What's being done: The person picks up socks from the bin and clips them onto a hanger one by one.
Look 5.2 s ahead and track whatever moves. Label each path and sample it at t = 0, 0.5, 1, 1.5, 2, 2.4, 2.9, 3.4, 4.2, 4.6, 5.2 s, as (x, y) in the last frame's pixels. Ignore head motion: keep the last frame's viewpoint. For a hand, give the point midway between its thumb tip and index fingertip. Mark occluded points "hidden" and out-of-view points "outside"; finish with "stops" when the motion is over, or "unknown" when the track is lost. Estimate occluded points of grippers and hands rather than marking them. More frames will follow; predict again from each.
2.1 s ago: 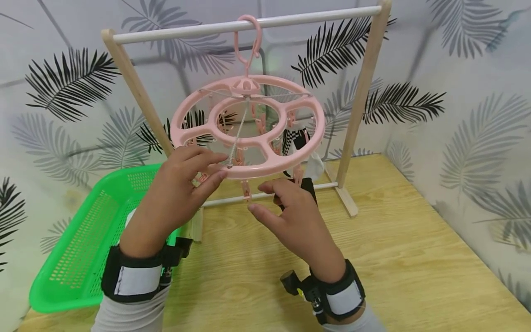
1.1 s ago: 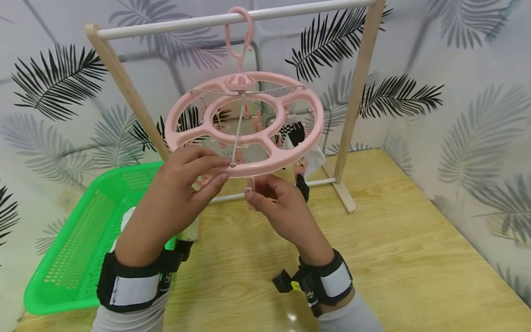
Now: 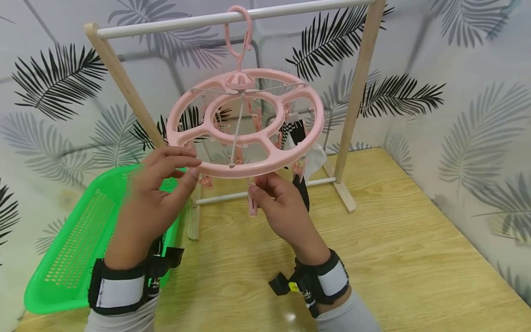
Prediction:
black sock: hidden (147, 230) (153, 231) (155, 231) (154, 226) (152, 223) (164, 196) (226, 236) (249, 229) (255, 233) (255, 233)
left hand: (205, 167) (158, 168) (162, 196) (165, 206) (158, 202) (163, 186) (169, 176) (227, 210) (244, 206) (248, 206) (250, 206)

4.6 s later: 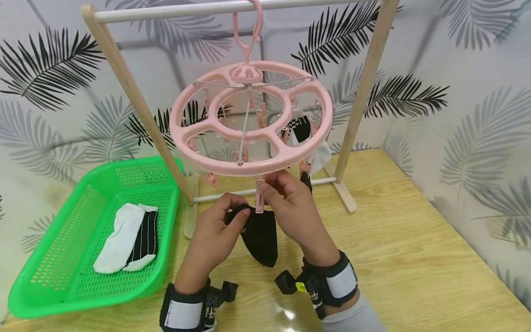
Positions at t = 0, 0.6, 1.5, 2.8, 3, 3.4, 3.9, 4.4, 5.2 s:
black sock: (260, 234) (259, 235) (260, 229) (263, 231) (264, 230) (267, 229) (271, 222) (287, 212) (323, 194)
left hand: (252, 206) (254, 206) (252, 199) (199, 170) (189, 155) (198, 158) (201, 164) (214, 168) (228, 171)
right hand: (260, 185) (261, 183) (258, 185) (256, 186) (257, 186) (260, 184) (269, 177) (289, 166) (256, 190)

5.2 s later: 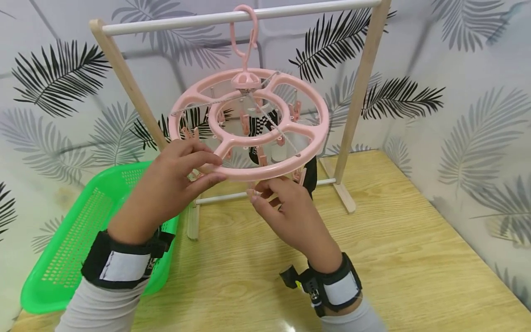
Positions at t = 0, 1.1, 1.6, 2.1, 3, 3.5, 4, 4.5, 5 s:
white sock: (139, 222) (139, 222) (139, 222) (139, 222) (139, 222) (142, 225) (145, 227) (150, 219) hidden
left hand: (227, 172) (239, 175) (241, 176) (233, 170) (142, 191) unknown

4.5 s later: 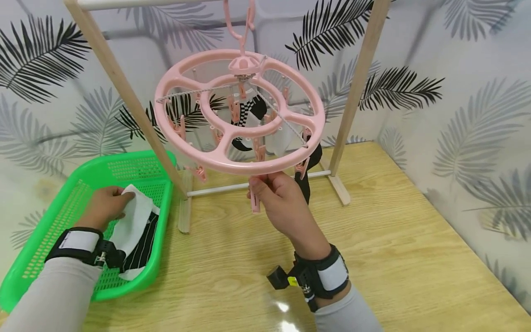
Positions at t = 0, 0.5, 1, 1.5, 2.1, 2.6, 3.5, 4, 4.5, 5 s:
white sock: (131, 217) (135, 191) (172, 205) (223, 233) (222, 242) (240, 237) (242, 237) stops

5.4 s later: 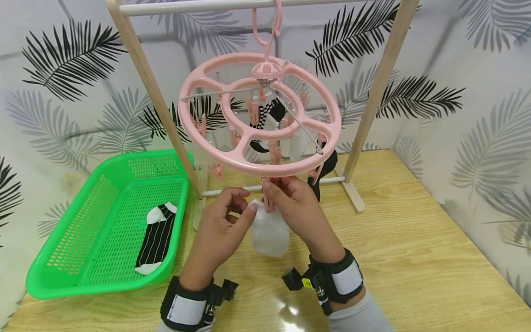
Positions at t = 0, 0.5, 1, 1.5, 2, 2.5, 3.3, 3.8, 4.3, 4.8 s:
pink round clip hanger: (260, 113) (260, 112) (263, 111) (269, 110) (266, 112) (264, 111) (271, 115) (272, 116) stops
white sock: (270, 231) (275, 228) (281, 224) (289, 221) (298, 217) (304, 211) (324, 199) (342, 187) stops
left hand: (256, 199) (241, 196) (202, 145) (211, 140) (214, 152) (229, 157) (237, 157) (244, 160) (253, 164) (257, 168)
right hand: (264, 182) (269, 182) (274, 177) (281, 174) (288, 172) (295, 167) (283, 179) (269, 178) (270, 182) (271, 185)

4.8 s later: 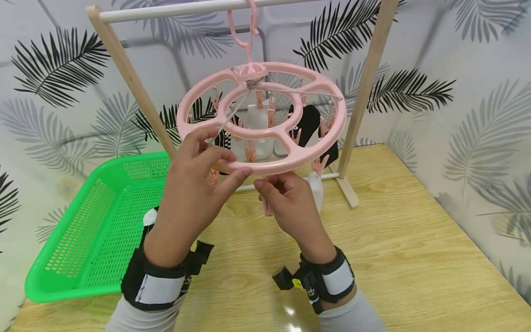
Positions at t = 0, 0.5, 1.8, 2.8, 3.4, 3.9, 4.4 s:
pink round clip hanger: (261, 116) (254, 114) (248, 114) stops
black sock with white stripes: (150, 218) (150, 218) (152, 240) (153, 223) (171, 195) (242, 230) (269, 236)
left hand: (244, 168) (230, 156) (172, 199) (165, 186) (177, 178) (233, 205) (257, 209)

